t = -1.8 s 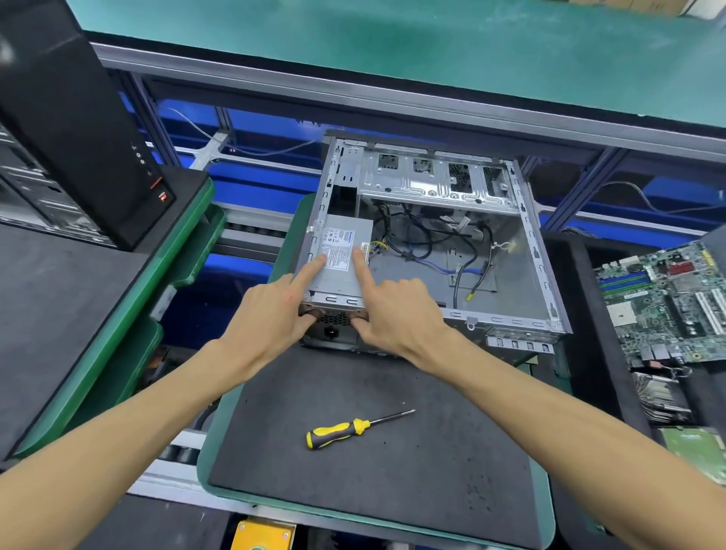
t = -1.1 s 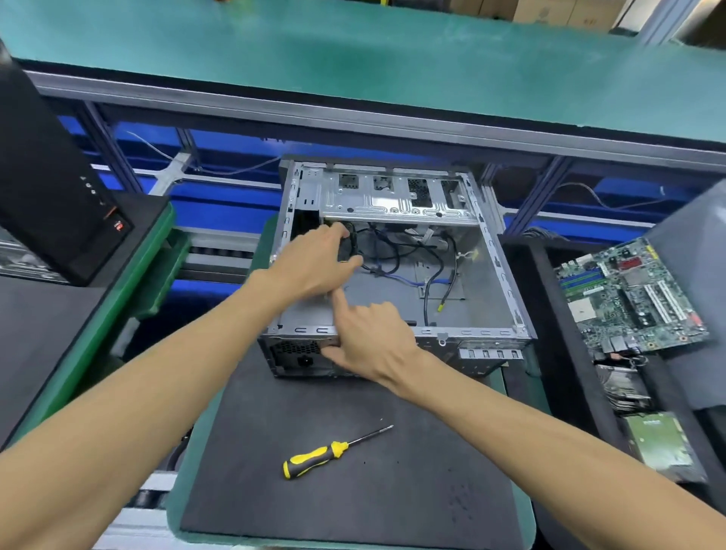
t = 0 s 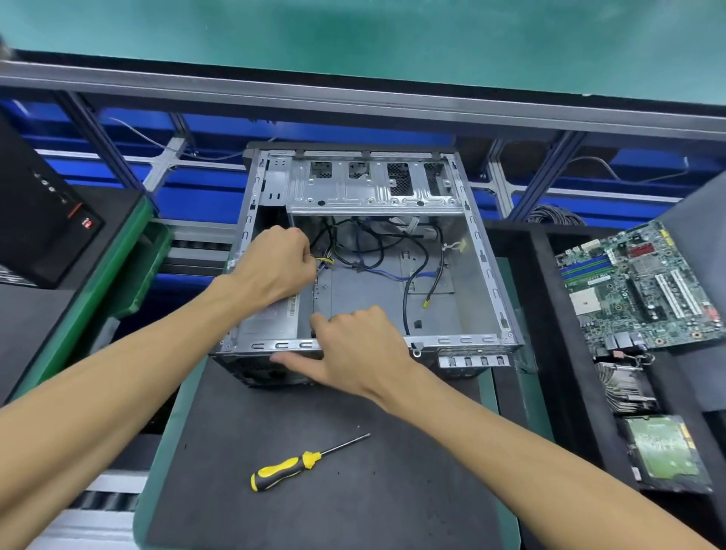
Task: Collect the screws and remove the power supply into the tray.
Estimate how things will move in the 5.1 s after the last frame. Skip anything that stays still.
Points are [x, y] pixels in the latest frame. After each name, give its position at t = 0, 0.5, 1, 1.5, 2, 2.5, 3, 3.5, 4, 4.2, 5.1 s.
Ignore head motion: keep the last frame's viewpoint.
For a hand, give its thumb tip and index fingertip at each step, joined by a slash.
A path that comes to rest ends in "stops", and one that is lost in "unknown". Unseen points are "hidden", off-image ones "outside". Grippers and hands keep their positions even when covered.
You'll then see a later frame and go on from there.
left hand: [302, 254]/[300, 265] [320, 257]/[303, 258] [306, 249]/[300, 263] [313, 262]/[307, 256] [320, 285]/[322, 276] [313, 270]/[315, 257] [325, 246]/[316, 232] [304, 258]/[312, 265] [305, 259]/[313, 261] [312, 246]/[322, 251] [255, 360]/[265, 286]
right hand: [280, 352]/[340, 344] [271, 353]/[342, 350] [275, 344]/[342, 350] [272, 342]/[342, 350] [278, 352]/[336, 354] [268, 346]/[330, 348] [264, 344]/[344, 341] [273, 369]/[335, 345] [276, 374]/[338, 355] [273, 370]/[337, 353] [270, 356]/[308, 332]

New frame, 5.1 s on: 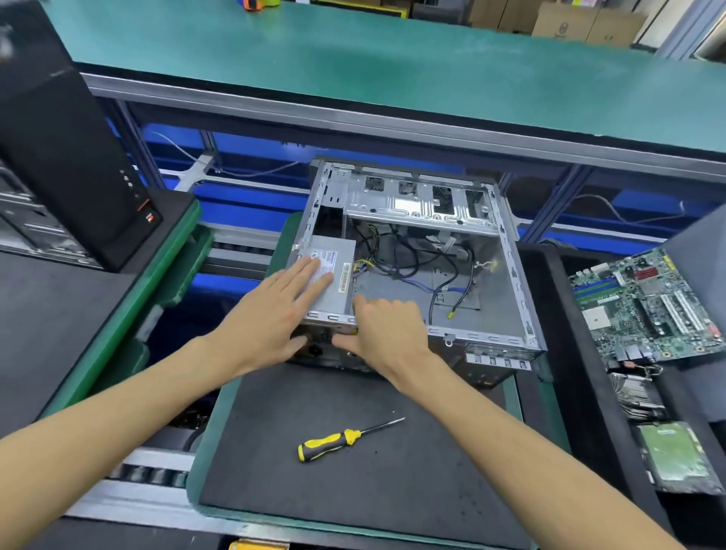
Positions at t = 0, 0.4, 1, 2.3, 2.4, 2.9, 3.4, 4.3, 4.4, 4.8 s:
left hand: [311, 338]/[327, 272] [296, 325]/[325, 273] [315, 329]/[301, 296] [365, 239]/[353, 210] [375, 255]/[351, 243] [355, 247]/[355, 250] [359, 240]/[361, 245] [336, 266]/[328, 263] [335, 263]/[327, 262] [333, 253]/[325, 259]
right hand: [326, 335]/[360, 316] [342, 345]/[371, 330] [330, 327]/[366, 325] [336, 326]/[360, 317] [336, 326]/[358, 314] [329, 330]/[358, 320] [331, 325]/[359, 318] [326, 320]/[356, 315] [328, 324]/[357, 318] [326, 311]/[359, 317]

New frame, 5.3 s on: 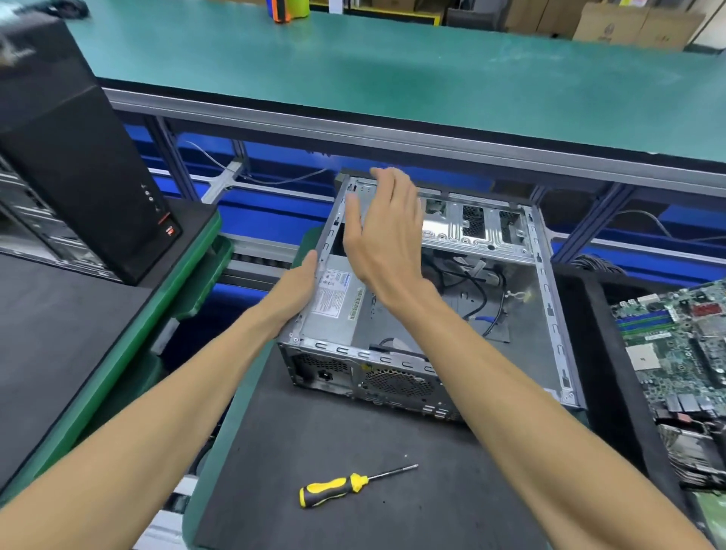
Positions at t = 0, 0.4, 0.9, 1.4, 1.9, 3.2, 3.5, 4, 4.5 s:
left hand: [316, 247]/[326, 273] [311, 253]/[321, 271] [318, 254]/[325, 267] [324, 257]/[326, 266] [321, 369]/[350, 300] [393, 273]/[393, 241] [377, 289]/[372, 272] [375, 290]/[377, 275] [348, 245]/[328, 262]
right hand: [356, 194]/[375, 172] [332, 221]/[351, 190] [339, 228]/[352, 196] [348, 254]/[357, 267] [354, 257]/[373, 265] [421, 299]/[418, 306] [409, 298]/[404, 296] [370, 285]/[369, 280] [382, 275]/[383, 274]

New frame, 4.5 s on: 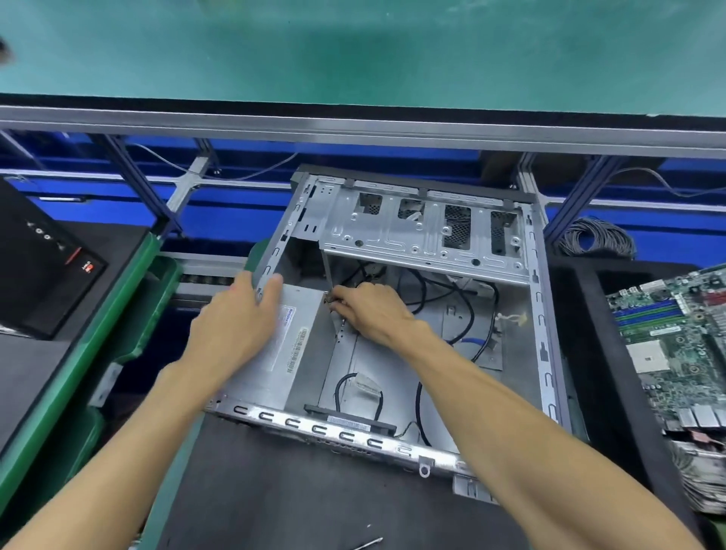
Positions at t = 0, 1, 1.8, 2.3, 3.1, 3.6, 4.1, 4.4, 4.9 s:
left hand: [275, 278]/[257, 298] [254, 302]/[267, 295] [258, 465]/[262, 395] [250, 453]/[263, 394] [280, 434]/[287, 391] [341, 330]/[301, 331] [332, 319]/[317, 321] [321, 324]/[309, 338] [319, 326]/[321, 329]
right hand: [332, 300]/[336, 295] [280, 302]/[285, 314] [349, 384]/[392, 436] [347, 381]/[389, 436] [341, 384]/[382, 435] [307, 481]/[364, 429] [356, 363]/[367, 398] [333, 331]/[321, 315] [319, 318]/[327, 318]

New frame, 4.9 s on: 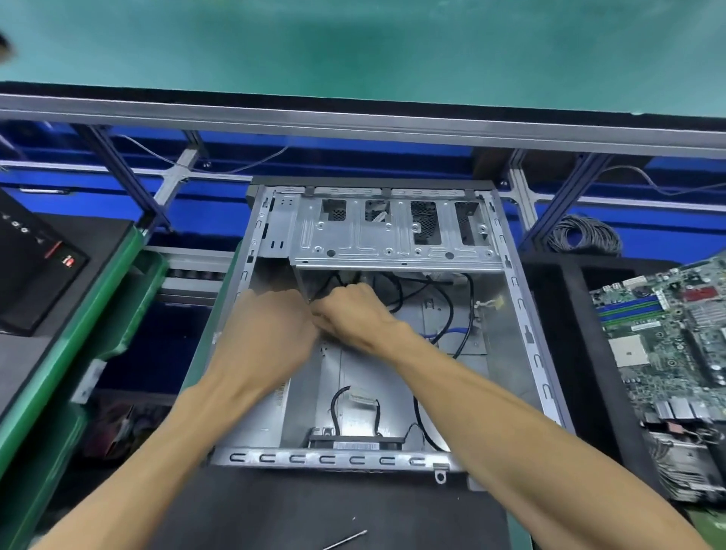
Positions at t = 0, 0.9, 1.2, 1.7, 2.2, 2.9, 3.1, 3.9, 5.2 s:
gray metal power supply unit: [263, 386] [263, 386] [263, 386] [263, 386] [266, 361] [271, 359] [269, 362] [275, 366] [276, 346]
left hand: [304, 321]/[306, 325] [298, 265]/[279, 251] [252, 260]/[261, 236] [246, 267]/[257, 245] [244, 266]/[253, 264] [245, 277]/[244, 257] [306, 294]/[301, 276] [298, 307]/[301, 296] [271, 299]/[232, 279]
right hand: [305, 314]/[314, 313] [313, 308]/[317, 306] [309, 307]/[308, 301] [318, 308]/[315, 319] [263, 264]/[279, 298] [298, 252]/[271, 296] [306, 253]/[298, 296] [318, 301]/[317, 309] [304, 289]/[303, 301]

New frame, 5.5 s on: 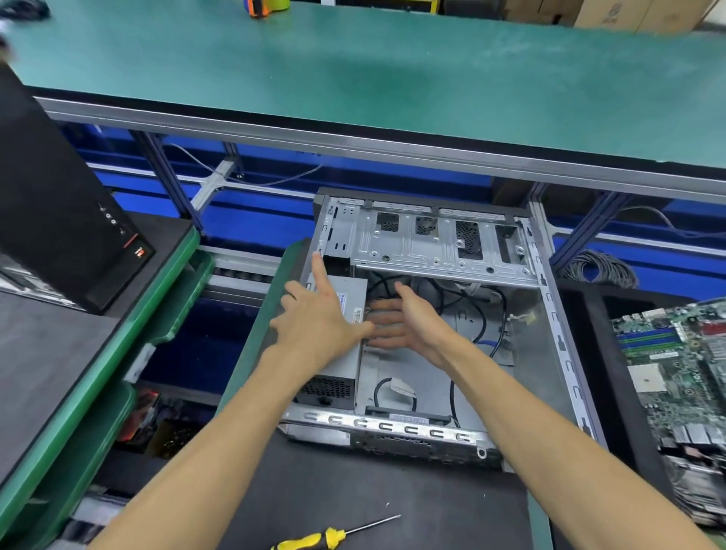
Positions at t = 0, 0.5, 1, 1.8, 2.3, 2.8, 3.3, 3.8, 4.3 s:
gray metal power supply unit: [332, 340] [341, 340] [350, 339] [371, 338] [395, 343] [411, 344] [525, 333] [551, 288] [583, 263]
left hand: [377, 326]/[313, 252] [343, 287]/[290, 255] [329, 293]/[300, 258] [332, 302]/[318, 275] [373, 319]/[385, 313] [333, 287]/[363, 278] [420, 253]/[442, 278] [420, 206]/[413, 245] [469, 255]/[489, 271]
right hand: [395, 285]/[371, 310] [373, 269]/[374, 303] [344, 305]/[351, 294] [375, 311]/[382, 304] [370, 294]/[428, 305] [424, 300]/[436, 324] [592, 274]/[538, 283] unknown

